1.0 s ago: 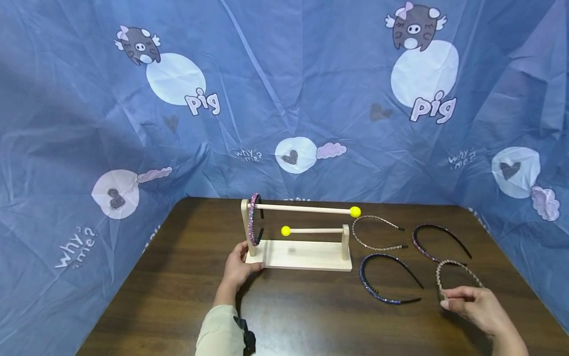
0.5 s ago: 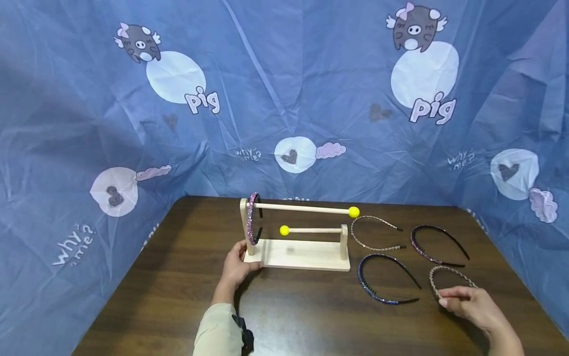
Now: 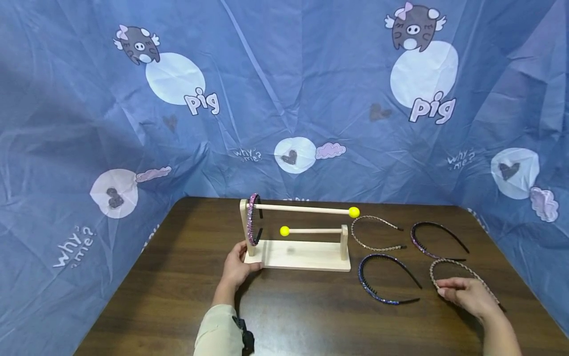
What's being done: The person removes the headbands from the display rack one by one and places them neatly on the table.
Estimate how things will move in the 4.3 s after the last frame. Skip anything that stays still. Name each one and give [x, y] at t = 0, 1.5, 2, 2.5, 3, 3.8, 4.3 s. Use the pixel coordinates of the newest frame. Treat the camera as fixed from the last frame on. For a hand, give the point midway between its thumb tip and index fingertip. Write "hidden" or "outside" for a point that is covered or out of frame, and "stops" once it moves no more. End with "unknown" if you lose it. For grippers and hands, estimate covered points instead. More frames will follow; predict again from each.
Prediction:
gold beaded headband: [459, 275] [459, 290] stops
right hand: [427, 282] [363, 260] [330, 250] [304, 244] [282, 238] [260, 239] [263, 236]

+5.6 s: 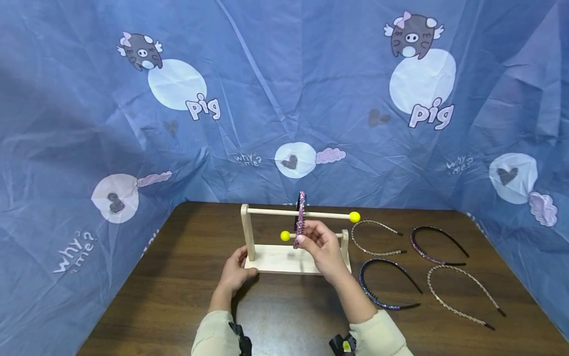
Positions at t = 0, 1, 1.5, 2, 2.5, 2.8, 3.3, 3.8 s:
pink glittery toothed headband: [300, 218] [337, 213] [353, 212] [362, 219] [360, 246] [349, 260] [336, 280] [323, 300]
right hand: [295, 230] [329, 225] [342, 228] [350, 239] [350, 262] [341, 279] [329, 302] [321, 320]

